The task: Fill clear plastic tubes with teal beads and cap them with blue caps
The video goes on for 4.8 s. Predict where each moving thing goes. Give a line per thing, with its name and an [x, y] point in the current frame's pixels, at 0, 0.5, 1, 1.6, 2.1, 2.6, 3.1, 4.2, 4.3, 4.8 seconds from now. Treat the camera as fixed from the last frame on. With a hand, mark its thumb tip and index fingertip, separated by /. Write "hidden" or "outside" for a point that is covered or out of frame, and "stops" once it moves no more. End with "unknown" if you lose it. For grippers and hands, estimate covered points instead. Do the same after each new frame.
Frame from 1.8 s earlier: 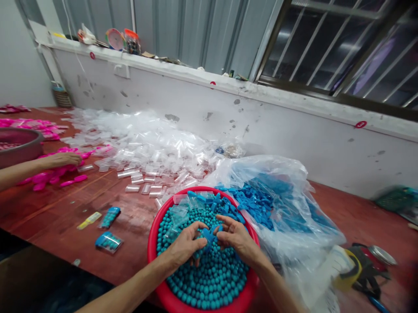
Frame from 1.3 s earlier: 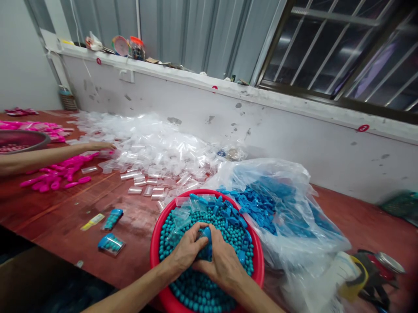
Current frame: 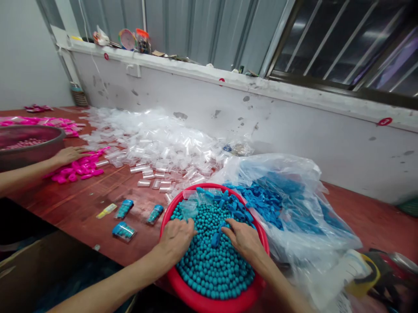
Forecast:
clear plastic tube: hidden [202, 230] [207, 230] [214, 230] [214, 230] [213, 234] stops
blue cap: [218, 237] [217, 239] [222, 227] [231, 221] [222, 218] [218, 223] stops
left hand: [195, 231]/[191, 228] [199, 230]/[208, 223] [209, 237]/[213, 236] [225, 230]/[223, 229] [224, 225]/[221, 225] [221, 231]/[221, 223] [220, 230]/[218, 219] [221, 234]/[219, 218] [221, 235]/[220, 218] [222, 231]/[220, 221]
right hand: [223, 229]/[222, 224] [223, 242]/[222, 237] [235, 234]/[226, 228] [238, 219]/[229, 218] [229, 219]/[222, 218] [227, 229]/[219, 223] [227, 229]/[218, 225] [225, 229]/[218, 229] [226, 229]/[218, 230] [228, 231]/[222, 224]

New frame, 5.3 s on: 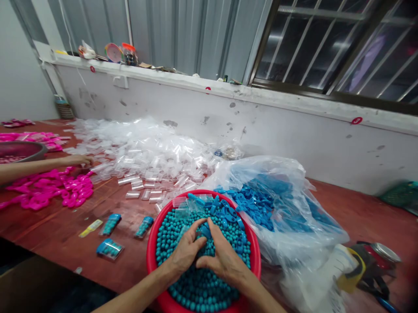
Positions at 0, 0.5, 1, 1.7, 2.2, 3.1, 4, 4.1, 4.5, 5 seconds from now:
clear plastic tube: [202, 240] [200, 245] [148, 230] [121, 232] stops
blue cap: [204, 230] [200, 234] [156, 224] [112, 232] stops
clear plastic tube: hidden hidden [184, 236] hidden hidden [203, 233] [204, 241] stops
left hand: [208, 238]/[209, 221] [211, 237]/[207, 237] [158, 226]/[163, 216] [192, 247]/[204, 244] unknown
right hand: [198, 259]/[205, 220] [194, 263]/[199, 224] [207, 244]/[206, 224] [232, 261]/[230, 256] [227, 247]/[225, 233] [225, 231]/[220, 220] [216, 233]/[209, 229] [217, 230]/[209, 227] [216, 233]/[208, 231] [217, 234]/[210, 233]

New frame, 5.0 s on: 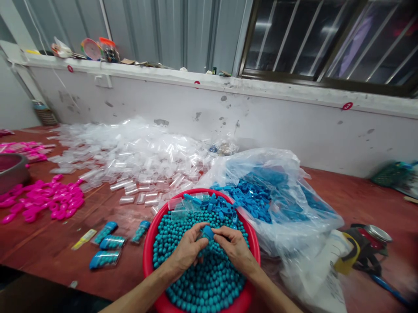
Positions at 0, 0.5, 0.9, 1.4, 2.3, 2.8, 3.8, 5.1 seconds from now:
left hand: [210, 239]/[209, 224] [209, 240]/[210, 224] [210, 240]/[209, 223] [207, 251]/[208, 224] [205, 249]/[207, 225] [207, 250]/[213, 231] [208, 238]/[209, 226] [142, 226]/[144, 216]
right hand: [214, 234]/[207, 233] [215, 231]/[209, 227] [213, 234]/[206, 233] [212, 235]/[206, 232] [211, 237]/[205, 231] [211, 234]/[205, 232] [217, 228]/[213, 215] [203, 253]/[199, 241]

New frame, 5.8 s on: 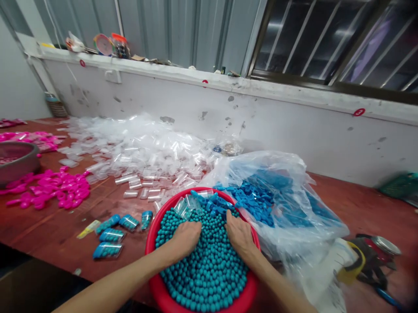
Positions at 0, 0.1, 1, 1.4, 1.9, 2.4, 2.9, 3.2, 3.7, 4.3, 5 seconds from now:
clear plastic tube: hidden hidden [203, 232] [204, 235] [201, 237] [206, 239] [204, 246] [204, 244] [172, 241] [136, 237] [136, 237]
blue cap: hidden hidden [211, 222] [209, 223] [203, 228] [208, 228] [205, 233] [203, 231] [176, 230] [143, 229] [143, 229]
left hand: [195, 231]/[200, 233] [204, 237]/[207, 238] [209, 229]/[210, 226] [210, 230]/[209, 230] [208, 230]/[208, 225] [210, 236]/[210, 220] [210, 236]/[212, 230] [208, 235]/[212, 227] [142, 216]/[146, 206] [198, 217]/[201, 221] [214, 246]/[209, 239]
right hand: [230, 223]/[227, 215] [229, 227]/[225, 225] [215, 227]/[209, 215] [214, 224]/[207, 222] [213, 236]/[204, 232] [211, 236]/[206, 225] [198, 260]/[202, 226] [195, 263]/[201, 224] [210, 233]/[206, 226] [211, 214]/[206, 213] [216, 220]/[214, 215]

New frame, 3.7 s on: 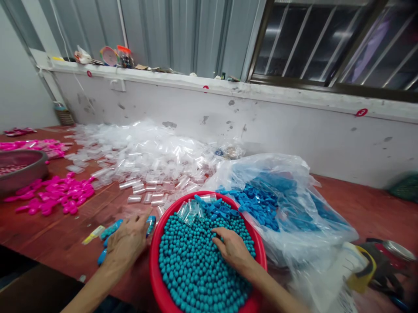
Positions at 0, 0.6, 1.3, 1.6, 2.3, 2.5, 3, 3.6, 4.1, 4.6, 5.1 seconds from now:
clear plastic tube: [177, 246] [140, 242] stops
blue cap: [180, 235] [147, 233] stops
clear plastic tube: hidden hidden hidden [208, 239] [204, 238] [204, 241] [206, 240] [207, 243] [205, 245] [205, 241] [203, 247]
blue cap: hidden hidden hidden [229, 216] [211, 232] [219, 228] [220, 233] [212, 232] [208, 234] [208, 230] [204, 233]
left hand: [146, 220]/[150, 211] [202, 222]/[205, 225] [218, 251]/[213, 244] [223, 237]/[220, 233] [212, 230]/[209, 232] [212, 234]/[211, 234] [213, 237]/[212, 235] [215, 239]/[214, 226] [213, 235]/[211, 230] [210, 232]/[208, 227] [212, 235]/[211, 233]
right hand: [214, 238]/[210, 231] [214, 218]/[209, 217] [220, 224]/[217, 220] [229, 219]/[225, 210] [223, 242]/[211, 233] [223, 232]/[216, 225] [220, 243]/[214, 229] [218, 233]/[210, 235] [216, 245]/[207, 238] [208, 245]/[207, 228] [197, 259]/[202, 232]

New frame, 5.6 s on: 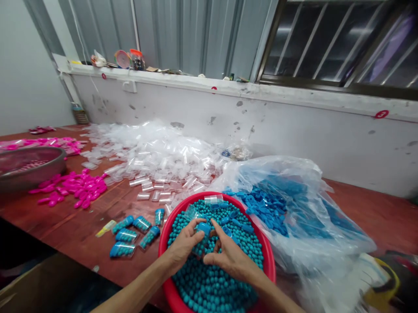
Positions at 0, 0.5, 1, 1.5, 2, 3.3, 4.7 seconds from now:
clear plastic tube: [201, 240] [147, 231] [127, 244] stops
blue cap: [204, 229] [155, 226] [135, 242] stops
clear plastic tube: hidden [194, 237] [195, 241] [208, 233] [213, 249] [217, 247] [214, 249]
blue cap: hidden hidden [207, 239] [221, 239] [232, 238] [233, 236] [219, 237]
left hand: [206, 231]/[206, 222] [155, 221]/[158, 210] [194, 236]/[189, 240] [206, 234]/[208, 228] [212, 258]/[215, 254] [222, 242]/[223, 242] [222, 244]/[221, 232]
right hand: [205, 259]/[210, 220] [210, 228]/[208, 225] [212, 233]/[210, 235] [230, 247]/[225, 243] [237, 242]/[233, 245] [239, 243]/[231, 232] [227, 238]/[216, 235]

